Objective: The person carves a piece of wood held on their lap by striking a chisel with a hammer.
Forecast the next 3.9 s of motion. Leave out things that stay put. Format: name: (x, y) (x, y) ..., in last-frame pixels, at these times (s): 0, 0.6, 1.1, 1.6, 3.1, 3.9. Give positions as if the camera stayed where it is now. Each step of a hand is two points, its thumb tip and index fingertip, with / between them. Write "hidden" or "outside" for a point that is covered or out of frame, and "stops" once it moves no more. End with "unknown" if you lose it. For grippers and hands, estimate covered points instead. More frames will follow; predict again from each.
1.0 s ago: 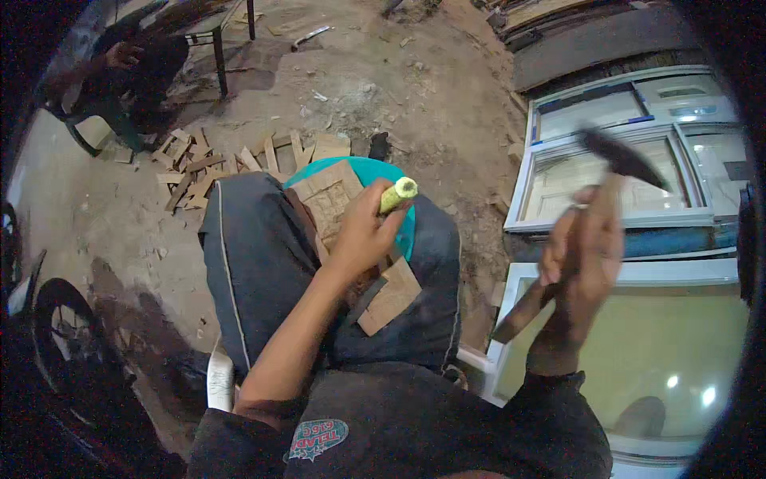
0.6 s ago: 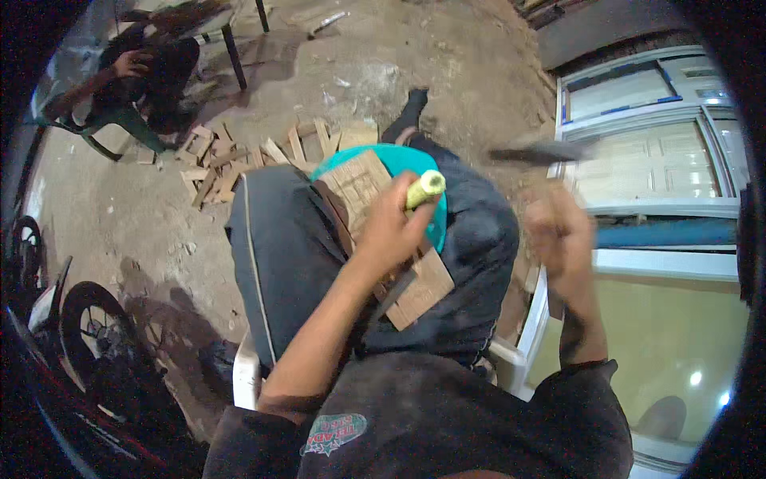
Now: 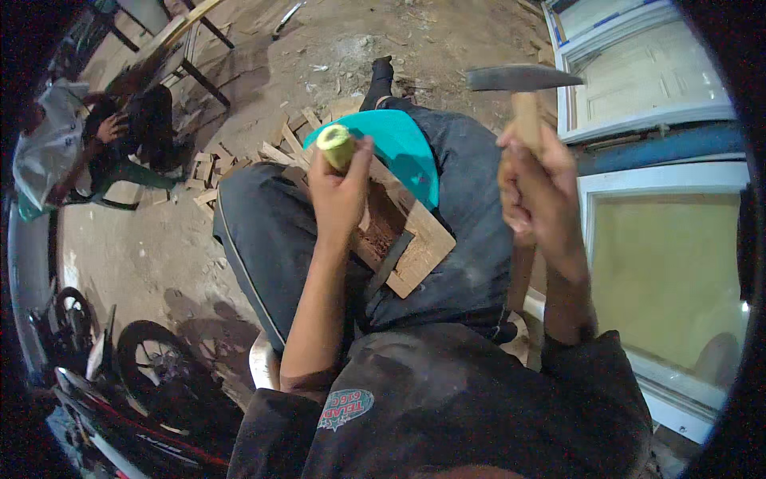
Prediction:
chisel with yellow-green handle: (341, 157) (323, 140) (328, 161) (335, 158) (369, 141) (372, 149)
hammer with wooden handle: (528, 156) (487, 164) (478, 170) (485, 170) (670, 141) (569, 107)
left hand: (368, 143)/(357, 140) (306, 108)/(306, 109) (338, 122)/(345, 143) (350, 120)/(356, 145) (402, 145)/(389, 150) (404, 154)/(389, 159)
right hand: (516, 141)/(503, 144) (467, 145)/(467, 158) (454, 153)/(458, 165) (458, 155)/(459, 162) unknown

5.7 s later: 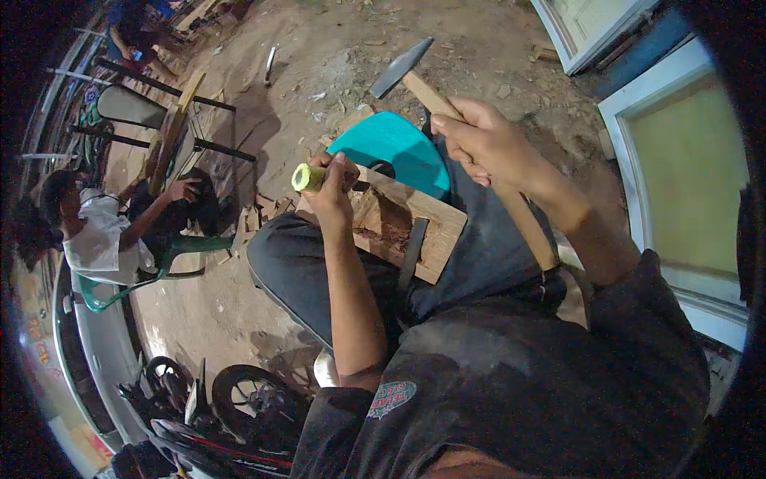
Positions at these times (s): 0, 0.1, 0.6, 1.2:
chisel with yellow-green handle: (320, 180) (318, 180) (322, 175) (352, 151)
hammer with wooden handle: (464, 137) (463, 134) (460, 136) (405, 114)
left hand: (339, 158)/(329, 164) (339, 154)/(330, 169) (343, 151)/(339, 171) (372, 140)/(368, 149)
right hand: (436, 119)/(441, 133) (434, 120)/(440, 134) (432, 126)/(440, 137) (431, 17)/(388, 46)

